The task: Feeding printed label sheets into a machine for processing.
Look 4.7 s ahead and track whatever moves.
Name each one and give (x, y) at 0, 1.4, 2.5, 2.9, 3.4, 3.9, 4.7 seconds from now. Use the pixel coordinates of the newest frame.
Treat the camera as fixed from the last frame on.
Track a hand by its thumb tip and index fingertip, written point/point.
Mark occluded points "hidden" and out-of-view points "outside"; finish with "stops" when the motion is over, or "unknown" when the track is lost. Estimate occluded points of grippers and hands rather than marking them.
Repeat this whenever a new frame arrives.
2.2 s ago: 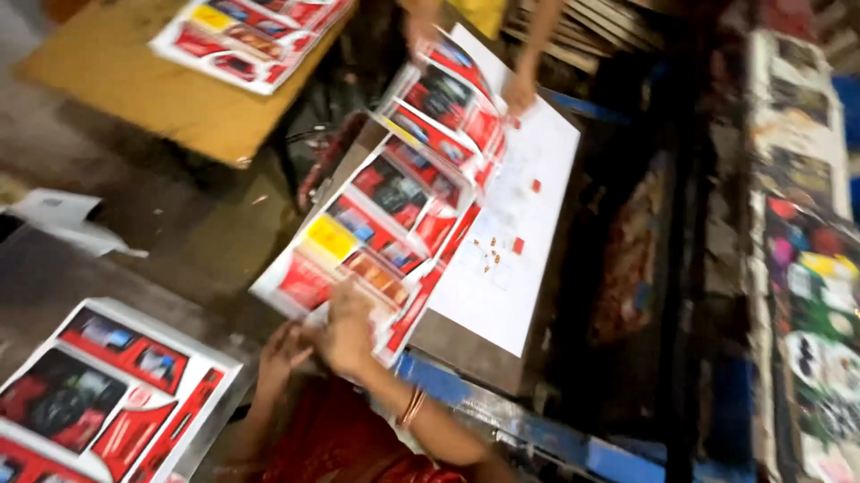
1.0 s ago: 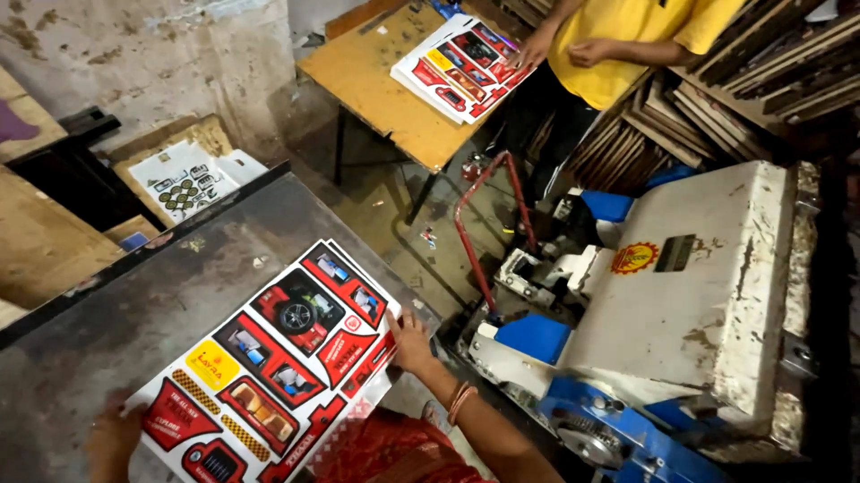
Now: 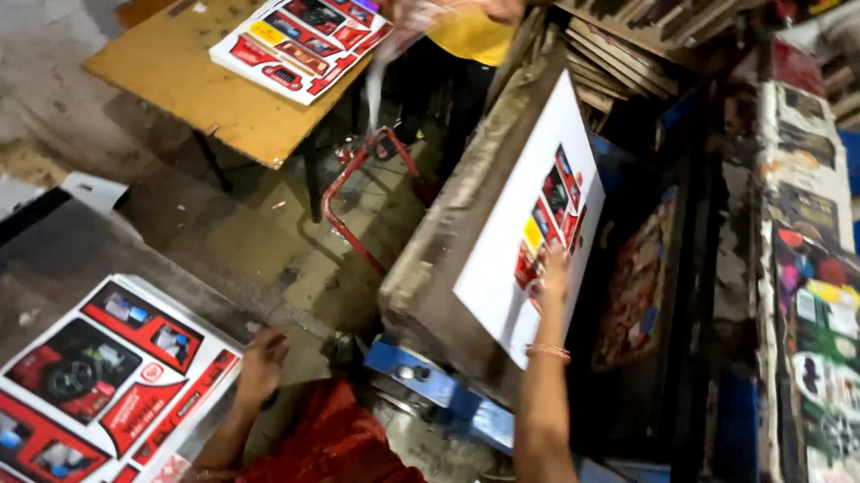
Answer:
red car sticker sheet: (551, 225) (35, 458) (53, 410) (53, 410) hidden hidden hidden
red car sticker sheet: (396, 47) hidden (545, 225) (296, 250) outside (9, 458) outside
left hand: (286, 341)/(285, 327) outside (306, 338)/(302, 326) (247, 310)/(245, 311) outside outside (212, 329)/(197, 313)
right hand: (540, 259)/(543, 263) (256, 379)/(251, 329) (531, 257)/(533, 245) (274, 352)/(283, 316) (173, 424)/(147, 390) (247, 367)/(241, 318) (557, 274)/(544, 279)

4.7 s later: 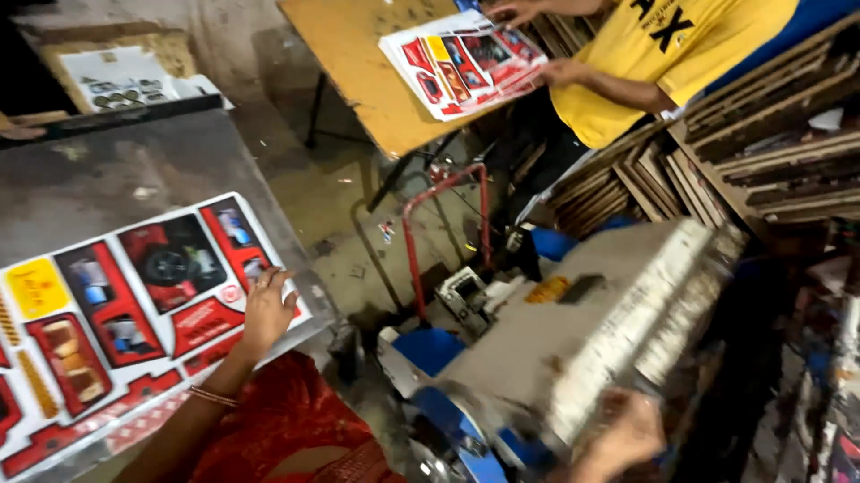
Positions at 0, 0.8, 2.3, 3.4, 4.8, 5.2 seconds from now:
red car sticker sheet: hidden (335, 243) (120, 306) (120, 306) hidden hidden
red car sticker sheet: (464, 60) (464, 60) hidden (252, 260) (118, 295) (118, 295)
left hand: (296, 293)/(292, 273) (229, 281)/(233, 269) (222, 311)/(213, 289) (130, 283)/(132, 285) (212, 303)/(204, 281) (329, 310)/(332, 299)
right hand: (628, 390)/(610, 387) (333, 319)/(340, 298) (414, 369)/(411, 366) (306, 318)/(308, 301) (396, 361)/(392, 363) (611, 359)/(606, 360)

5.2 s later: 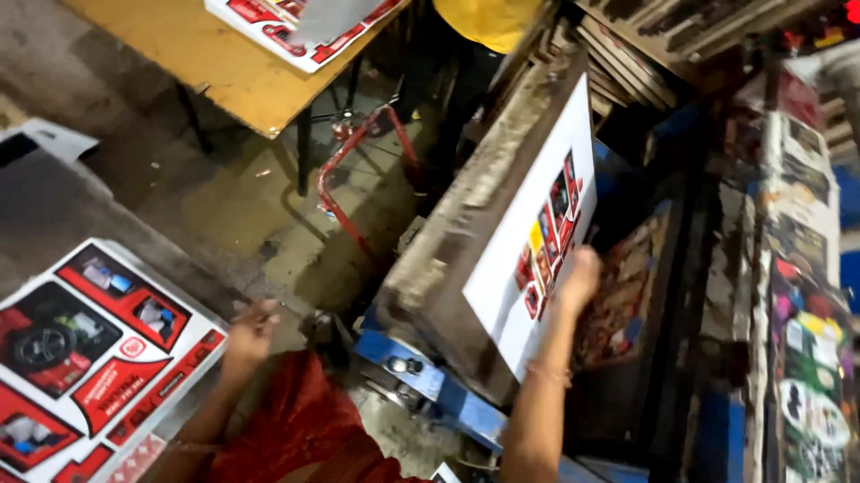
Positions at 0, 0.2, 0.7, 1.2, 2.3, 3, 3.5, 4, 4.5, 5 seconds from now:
red car sticker sheet: (548, 241) (483, 219) (119, 335) (4, 424) (35, 379) (35, 379) hidden hidden hidden hidden
red car sticker sheet: (336, 16) (336, 16) (336, 16) hidden hidden (266, 254) (71, 397) (115, 392) (61, 372) (61, 372)
red car sticker sheet: hidden (311, 4) (311, 4) (311, 4) (311, 4) (311, 4) hidden hidden hidden (527, 218)
left hand: (272, 318)/(272, 306) (322, 313)/(323, 301) outside outside (224, 300)/(220, 284) (161, 304)/(164, 310) outside outside (94, 350)/(74, 333) (315, 312)/(318, 302)
right hand: (569, 262)/(566, 264) (427, 254)/(454, 245) (205, 367)/(200, 346) (209, 352)/(192, 312) (606, 298)/(577, 304) (225, 336)/(232, 295) (153, 390)/(140, 346) (219, 361)/(223, 309) (369, 330)/(369, 331) (493, 231)/(503, 234)

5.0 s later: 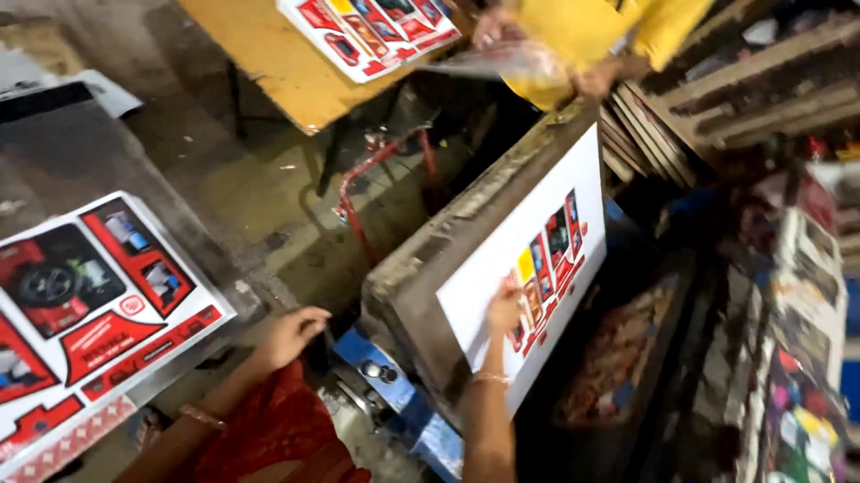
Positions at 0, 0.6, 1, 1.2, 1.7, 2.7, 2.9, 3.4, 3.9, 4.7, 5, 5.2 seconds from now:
red car sticker sheet: (544, 275) (125, 300) outside outside outside outside outside hidden hidden hidden hidden hidden
red car sticker sheet: (497, 60) (497, 60) hidden hidden hidden (369, 264) (264, 287) outside outside outside stops
red car sticker sheet: (370, 24) (370, 24) (370, 24) (370, 24) (370, 24) (370, 24) (370, 24) (370, 24) hidden hidden (508, 259) (331, 257)
left hand: (318, 324)/(323, 314) outside outside outside outside (294, 296)/(299, 291) (142, 293)/(146, 296) outside outside (108, 325)/(100, 306) (275, 322)/(278, 306) (258, 289)/(265, 283)
right hand: (508, 280)/(517, 285) (223, 323)/(223, 306) (140, 368)/(142, 308) (202, 361)/(207, 289) (205, 348)/(216, 303) (305, 309)/(320, 293) (218, 339)/(227, 311) (113, 369)/(113, 319) (199, 339)/(215, 285) (563, 351)/(547, 349) (465, 281)/(479, 275) (257, 328)/(275, 299)

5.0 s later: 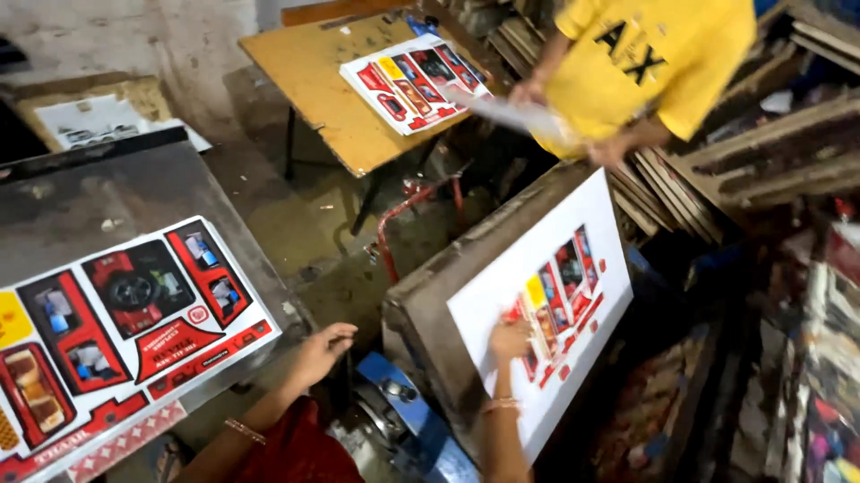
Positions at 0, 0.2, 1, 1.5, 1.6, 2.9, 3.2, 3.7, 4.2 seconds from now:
red car sticker sheet: (554, 302) (394, 289) (86, 347) (115, 347) (115, 342) (48, 357) hidden hidden hidden
red car sticker sheet: (508, 114) (508, 114) hidden hidden hidden (269, 291) (32, 339) (38, 328) (2, 332)
left hand: (348, 342)/(351, 328) (329, 314)/(333, 308) outside outside (5, 320)/outside (174, 318)/(169, 323) outside outside (41, 305)/(23, 300)
right hand: (512, 320)/(526, 316) (333, 346)/(350, 321) (234, 367)/(245, 297) (278, 358)/(292, 307) (283, 360)/(295, 319) (283, 334)/(289, 314) (196, 353)/(197, 327) (266, 347)/(282, 296) (296, 346)/(307, 320)

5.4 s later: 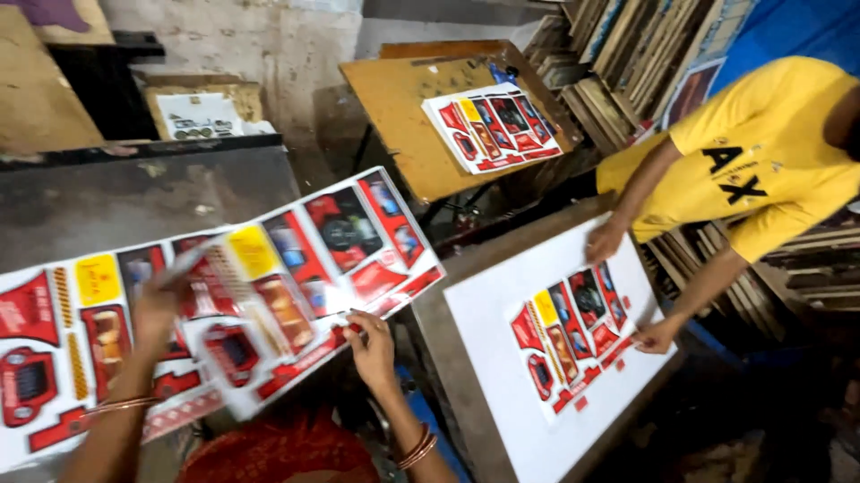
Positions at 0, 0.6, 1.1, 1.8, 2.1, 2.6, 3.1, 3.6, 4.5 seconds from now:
red car sticker sheet: (302, 282) (149, 320) (156, 311) (178, 291) (178, 291) (178, 291) hidden hidden hidden
red car sticker sheet: (571, 333) hidden hidden hidden (560, 346) (230, 304) (158, 342) (152, 330) (215, 283)
red car sticker sheet: (493, 127) (493, 127) (493, 127) (493, 127) (493, 127) (493, 127) hidden hidden (602, 365)
left hand: (192, 288)/(193, 287) (41, 289)/(25, 270) (65, 282)/(65, 281) (334, 321)/(343, 302) (407, 359)/(411, 348) (121, 296)/(123, 296) (22, 317)/(13, 318) (5, 316)/outside (354, 350)/(358, 339)
right hand: (344, 334)/(348, 319) (295, 368)/(317, 300) (309, 359)/(329, 313) (666, 467)/(684, 448) (488, 348)/(504, 352) (429, 313)/(417, 282) (258, 300)/(289, 260) (399, 331)/(416, 319) (541, 369)/(564, 383)

